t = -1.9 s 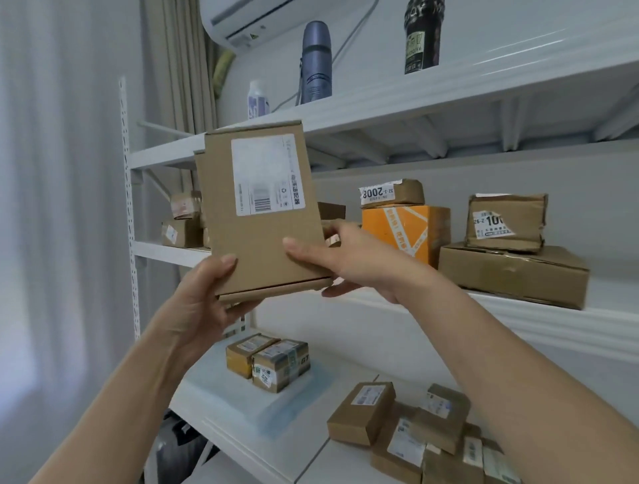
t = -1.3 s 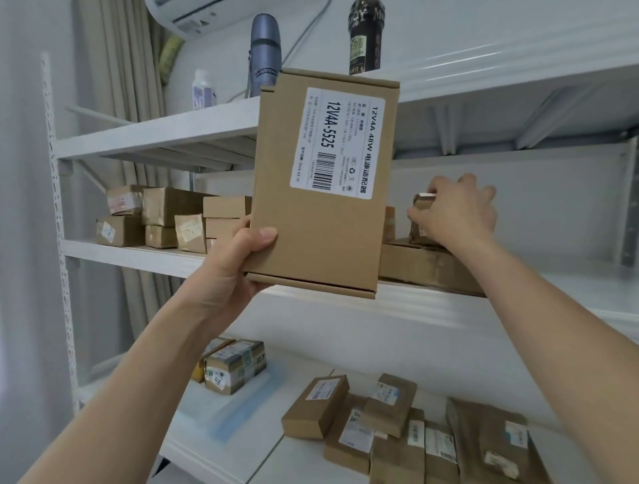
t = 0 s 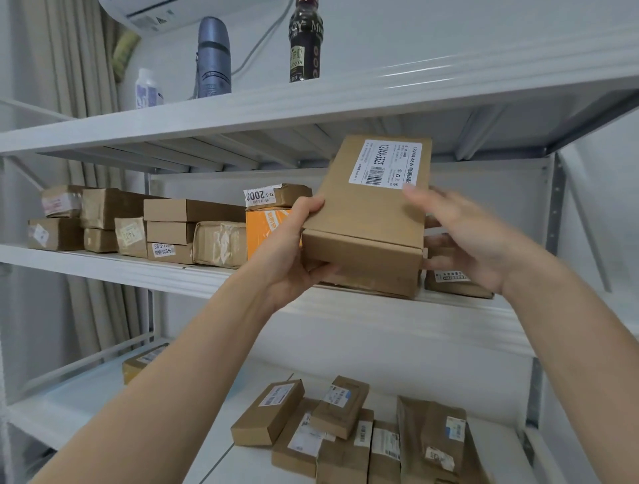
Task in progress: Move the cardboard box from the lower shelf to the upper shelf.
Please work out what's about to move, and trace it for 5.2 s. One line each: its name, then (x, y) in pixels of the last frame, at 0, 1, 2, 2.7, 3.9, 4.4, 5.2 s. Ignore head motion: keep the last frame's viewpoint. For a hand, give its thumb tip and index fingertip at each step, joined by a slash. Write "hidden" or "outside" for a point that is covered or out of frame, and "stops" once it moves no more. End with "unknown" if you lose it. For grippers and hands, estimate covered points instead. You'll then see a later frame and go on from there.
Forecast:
flat brown power adapter box with white label: (373, 200) (469, 189) (370, 203) (359, 206) (357, 216) hidden hidden
flat brown power adapter box with white label: (361, 271) (356, 236) (355, 236) (355, 236) (355, 236) hidden hidden
left hand: (325, 198)/(337, 213) (339, 228)/(310, 206) (314, 277)/(325, 261) (312, 276)/(317, 255) (282, 393)/(294, 359) (291, 456)/(299, 447) (327, 435)/(338, 438)
right hand: (399, 184)/(399, 189) (503, 175)/(499, 186) (404, 185)/(398, 190) (389, 240)/(406, 204) (402, 362)/(381, 365) (419, 434)/(418, 418) (408, 434)/(425, 414)

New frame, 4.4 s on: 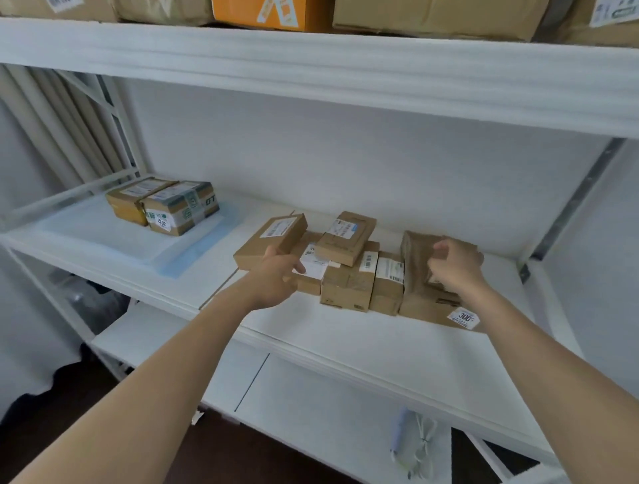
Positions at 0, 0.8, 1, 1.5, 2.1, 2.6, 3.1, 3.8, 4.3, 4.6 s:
small taped brown box with blue-and-white label: (451, 261) (451, 261) (450, 260) (403, 232) (324, 224) (256, 223) (197, 224) (94, 204) (81, 189) (96, 197)
left hand: (296, 280)/(305, 272) (334, 263)/(345, 265) (330, 263)/(344, 264) (332, 261)/(342, 262) (315, 214)/(307, 228) (249, 221)/(258, 230) (164, 220)/(172, 233) (80, 214)/(87, 213) (56, 190)/(63, 194) (70, 190)/(73, 196)
right hand: (433, 263)/(433, 249) (416, 263)/(434, 247) (419, 268)/(430, 250) (426, 230)/(402, 230) (335, 210)/(322, 220) (274, 223)/(275, 216) (196, 218)/(214, 210) (98, 213)/(107, 210) (91, 177)/(92, 174) (92, 174)/(91, 171)

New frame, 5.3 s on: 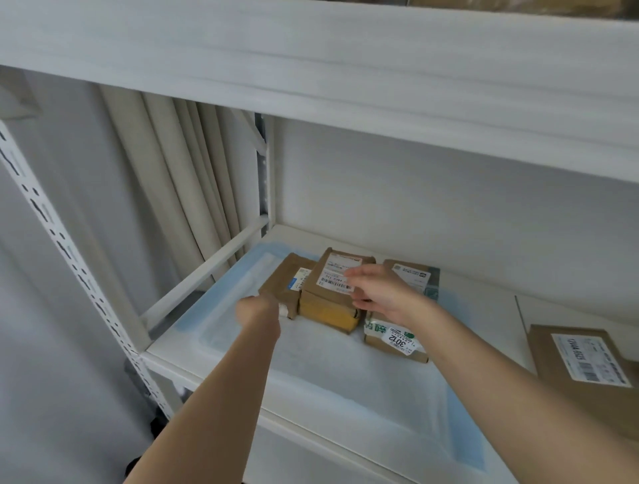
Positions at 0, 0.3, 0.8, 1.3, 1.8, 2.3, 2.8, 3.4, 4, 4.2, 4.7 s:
flat brown power adapter box with white label: (585, 374) (585, 374) (585, 374) (577, 382) (591, 390) (618, 404) (610, 379) (616, 416) (613, 422) (595, 428) (611, 428)
left hand: (265, 296)/(264, 298) (301, 290)/(307, 272) (490, 324)/(507, 322) (586, 403)/(558, 399) (595, 430)/(597, 435) outside outside/(634, 400) outside/(638, 428) outside/(635, 441) outside/(616, 449) outside/(634, 461)
right hand: (349, 280)/(343, 275) (392, 286)/(382, 277) (571, 335)/(560, 331) outside outside outside outside outside outside outside outside

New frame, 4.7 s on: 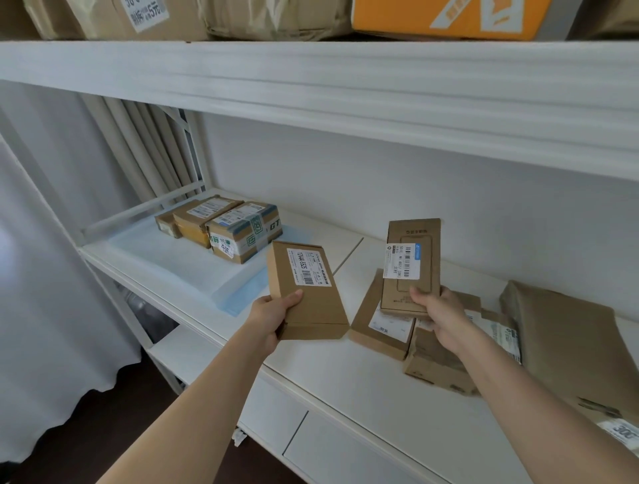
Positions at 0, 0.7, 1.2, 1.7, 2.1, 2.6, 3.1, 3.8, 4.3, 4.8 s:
flat brown power adapter box with white label: (307, 289) (300, 281) (237, 286) (46, 299) outside (102, 26) hidden hidden hidden hidden
slim printed phone case box with blue-and-white label: (412, 266) (352, 276) (294, 298) (126, 346) (58, 364) (142, 189) hidden hidden hidden hidden
left hand: (306, 294)/(294, 299) (304, 287)/(294, 291) (257, 308)/(250, 297) (120, 408)/(131, 342) (64, 445)/(66, 335) (91, 315)/(101, 188) unknown
right hand: (408, 288)/(414, 287) (367, 275)/(349, 290) (310, 298)/(295, 307) (138, 362)/(179, 317) (73, 406)/(154, 304) (184, 336)/(277, 177) unknown

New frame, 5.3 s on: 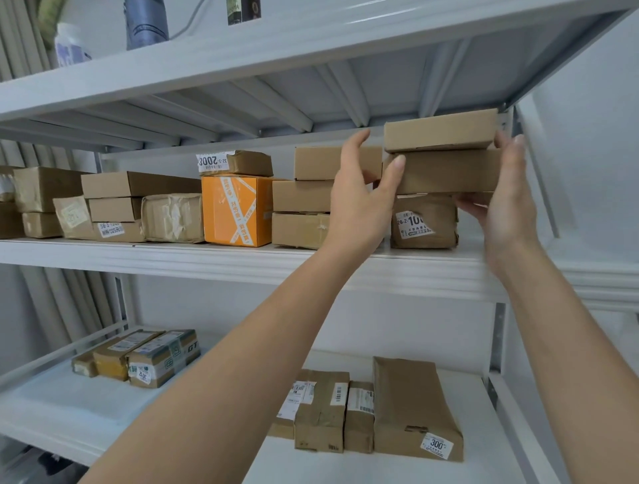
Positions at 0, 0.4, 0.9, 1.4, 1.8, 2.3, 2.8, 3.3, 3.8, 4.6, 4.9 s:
flat brown power adapter box with white label: (444, 172) (422, 172) (425, 174) (426, 171) (428, 170) (431, 169) (431, 169) hidden hidden hidden hidden
slim printed phone case box with blue-and-white label: (440, 131) (428, 135) (444, 147) (447, 142) (433, 142) (429, 150) hidden hidden hidden hidden hidden
left hand: (403, 161)/(368, 126) (413, 208)/(377, 140) (422, 219)/(371, 170) (440, 226)/(375, 160) (425, 225)/(369, 172) (323, 289)/(333, 254) (255, 379)/(271, 359) (269, 399)/(283, 390) (299, 400)/(308, 398) (294, 400)/(272, 371) (293, 404)/(279, 379)
right hand: (520, 135)/(495, 128) (461, 132)/(467, 132) (484, 144)/(476, 152) (494, 147)/(499, 134) (476, 159)/(481, 136) (424, 247)/(435, 237) (334, 351)/(334, 333) (355, 396)/(362, 382) (384, 415)/(411, 397) (396, 422)/(421, 412) (391, 428)/(448, 408)

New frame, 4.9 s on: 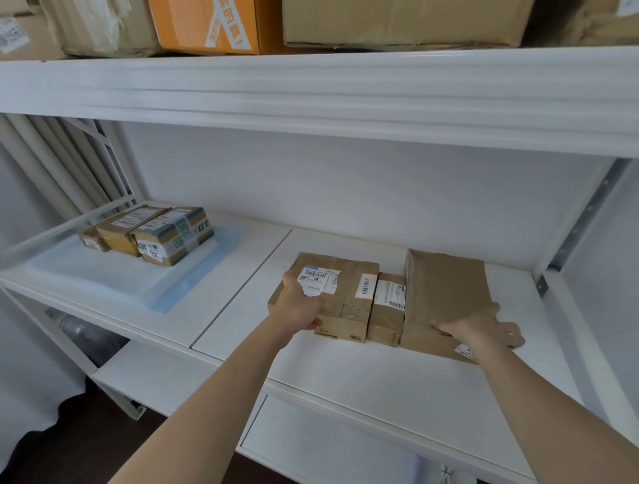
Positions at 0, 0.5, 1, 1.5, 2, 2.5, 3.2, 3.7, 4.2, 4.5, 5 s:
large taped brown box with '300' label: (449, 303) (440, 312) (442, 318) (441, 324) (440, 306) (352, 273) (151, 292) (91, 317) (112, 242) (111, 221) (88, 205)
left hand: (319, 301)/(302, 272) (305, 299)/(273, 266) (306, 314)/(290, 288) (331, 323)/(312, 290) (345, 324)/(334, 301) (323, 302)/(318, 311) (87, 364)/(91, 328) (37, 340)/(51, 371) (51, 256)/(78, 278) (60, 243)/(67, 256) (37, 216)/(48, 229)
right hand: (428, 325)/(500, 310) (461, 337)/(476, 338) (434, 340)/(485, 359) (443, 341)/(490, 355) (470, 307)/(475, 313) (387, 282)/(385, 283) (206, 284)/(207, 277) (150, 305)/(182, 299) (140, 236)/(148, 243) (125, 213)/(147, 222) (137, 204)/(137, 212)

